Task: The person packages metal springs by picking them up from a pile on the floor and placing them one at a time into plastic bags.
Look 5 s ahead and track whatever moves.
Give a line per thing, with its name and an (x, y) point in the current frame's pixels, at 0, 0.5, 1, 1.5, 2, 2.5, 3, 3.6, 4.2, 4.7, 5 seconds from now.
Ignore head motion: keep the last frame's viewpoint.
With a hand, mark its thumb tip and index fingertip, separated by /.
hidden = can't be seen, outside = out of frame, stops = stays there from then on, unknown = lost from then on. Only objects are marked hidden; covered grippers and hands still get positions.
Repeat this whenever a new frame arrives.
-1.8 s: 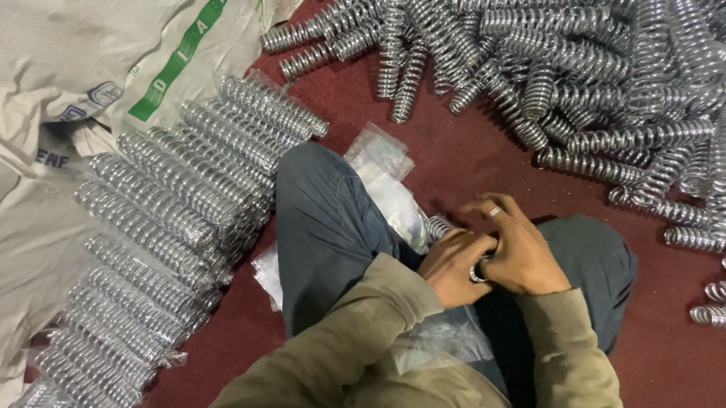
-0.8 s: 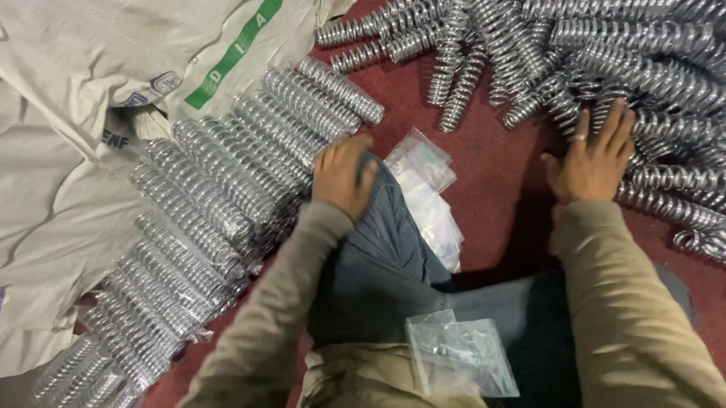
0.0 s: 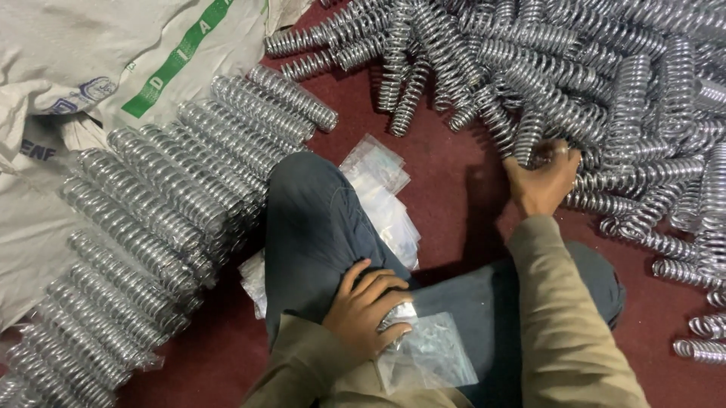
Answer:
metal spring: (528, 136) (518, 162) (502, 217) (482, 214) (482, 214) (482, 214) (482, 214) (485, 204) (491, 207) (485, 208) (482, 206)
clear plastic bag: (427, 351) (431, 353) (444, 342) (436, 317) (481, 347) (475, 357) (487, 242) (484, 218) (490, 224) (489, 229) (493, 189)
left hand: (413, 329)/(411, 302) (397, 306)/(393, 309) (408, 300)/(400, 302) (398, 276)/(394, 272) (445, 333)/(477, 339) (454, 308)/(458, 311) (471, 183)/(471, 187) (459, 196)/(454, 191) (461, 198)/(463, 202) (460, 197)/(460, 205) (445, 204)/(441, 207)
right hand: (516, 157)/(540, 150) (521, 195)/(506, 175) (464, 221)/(486, 199) (474, 216)/(501, 189) (508, 289)/(495, 298) (505, 295)/(503, 304) (506, 195)/(500, 195) (489, 197)/(485, 203) (498, 207)/(510, 181) (511, 207)/(523, 192) (557, 179)/(551, 181)

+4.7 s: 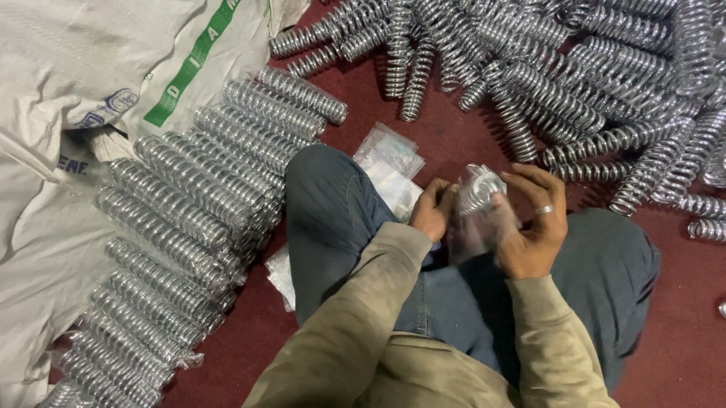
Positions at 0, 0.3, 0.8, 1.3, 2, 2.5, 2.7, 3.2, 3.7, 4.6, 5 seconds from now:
metal spring: (476, 195) (475, 193) (457, 194) (480, 220) (417, 194) (278, 140) (271, 125) (266, 131) (257, 134) (269, 125) (267, 123)
clear plastic bag: (480, 215) (481, 175) (455, 168) (475, 226) (419, 197) (278, 140) (271, 125) (266, 131) (257, 134) (269, 125) (267, 122)
left hand: (454, 186)/(456, 195) (441, 195)/(438, 198) (453, 218)/(440, 194) (488, 226)/(498, 198) (399, 209)/(437, 182) (255, 157)/(269, 127) (287, 121)/(274, 105) (300, 136)/(294, 134) (243, 104)/(220, 94) (254, 85)/(232, 84) (253, 96)/(230, 77)
right hand: (495, 191)/(505, 175) (534, 158)/(530, 161) (455, 229)/(459, 208) (484, 236)/(479, 236) (474, 249)/(484, 207) (503, 261)/(498, 241) (511, 217)/(508, 198) (470, 211)/(473, 192) (481, 163)/(509, 129) stops

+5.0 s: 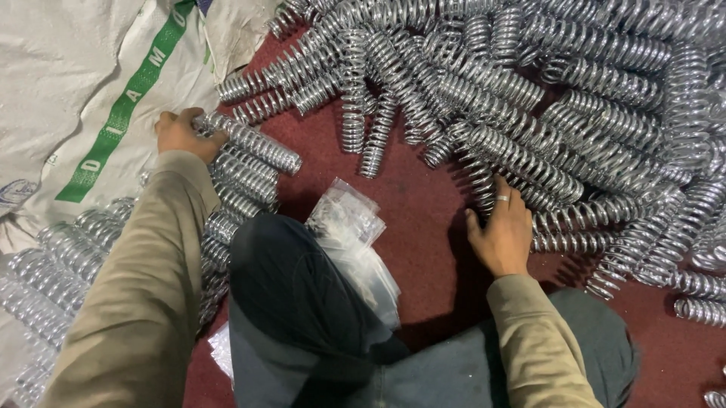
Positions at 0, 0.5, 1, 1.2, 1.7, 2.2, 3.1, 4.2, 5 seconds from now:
metal spring: (238, 168) (240, 168) (254, 173) (216, 182) stops
clear plastic bag: (238, 168) (240, 168) (254, 173) (216, 182) stops
metal spring: (476, 176) (476, 176) (476, 176) (476, 176) (475, 161) (425, 263) (420, 347) (447, 283) (430, 402)
clear plastic bag: hidden hidden hidden hidden (351, 213) (356, 199) outside (453, 309) (436, 403)
left hand: (224, 136)/(199, 115) (223, 129)/(194, 120) (219, 128)/(198, 125) (245, 131)/(238, 124) (292, 184)/(296, 152) (331, 169)/(323, 169) outside/(446, 400) (426, 293)/(426, 258) (485, 349)/(481, 324)
right hand: (467, 217)/(497, 177) (467, 216)/(498, 177) (467, 216)/(497, 177) (465, 216)/(497, 177) (462, 202)/(495, 179) (396, 271)/(404, 249) (487, 388)/(483, 385) (445, 292)/(453, 272) (457, 382)/(462, 369)

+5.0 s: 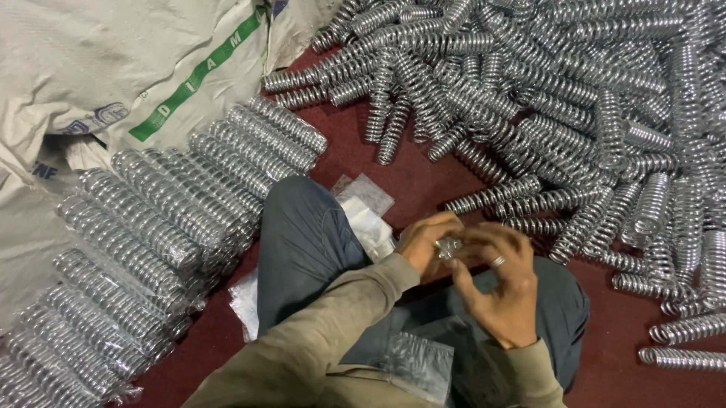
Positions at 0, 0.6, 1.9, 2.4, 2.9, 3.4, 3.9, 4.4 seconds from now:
metal spring: (440, 246) (314, 116) (282, 124) stops
clear plastic bag: (445, 247) (314, 116) (282, 124) stops
metal spring: (491, 195) (491, 195) (491, 195) (491, 195) (491, 195) (435, 232) (429, 220) (454, 263)
clear plastic bag: (417, 365) (417, 365) (409, 296) (462, 342) (448, 251) (456, 230) (432, 202) (466, 259)
left hand: (468, 255)/(464, 242) (321, 153)/(339, 127) (405, 272)/(421, 268) (432, 293)/(435, 286) (426, 233)/(429, 235) (410, 225)/(409, 223) (435, 254)/(418, 228) (467, 250)/(470, 260)
right hand: (452, 259)/(456, 250) (470, 245)/(480, 221) (446, 237)/(468, 206) (461, 287)/(458, 289) (465, 236)/(464, 241) (442, 249)/(446, 245) (419, 279)/(439, 234) (465, 272)/(468, 264)

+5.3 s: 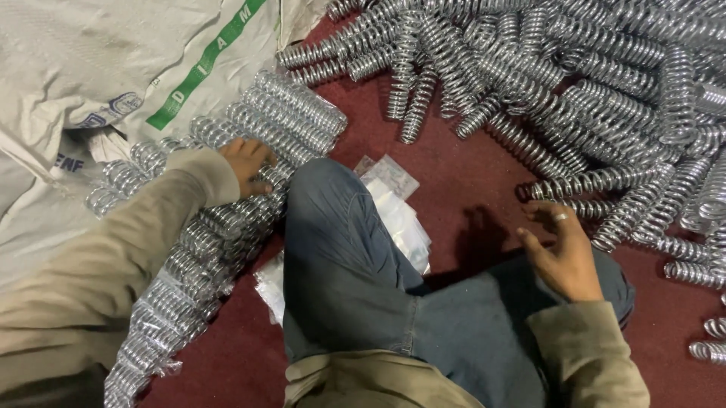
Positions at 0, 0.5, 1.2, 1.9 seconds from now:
metal spring: (579, 184) (542, 176) (501, 239) (501, 239)
clear plastic bag: (389, 179) (389, 179) (441, 170) (485, 346)
left hand: (273, 188)/(274, 164) (368, 169)/(356, 155) (427, 145)/(439, 136) (485, 334)/(511, 307)
right hand: (522, 232)/(528, 206) (546, 190)/(536, 156) (480, 230)/(520, 196) (529, 312)/(535, 299)

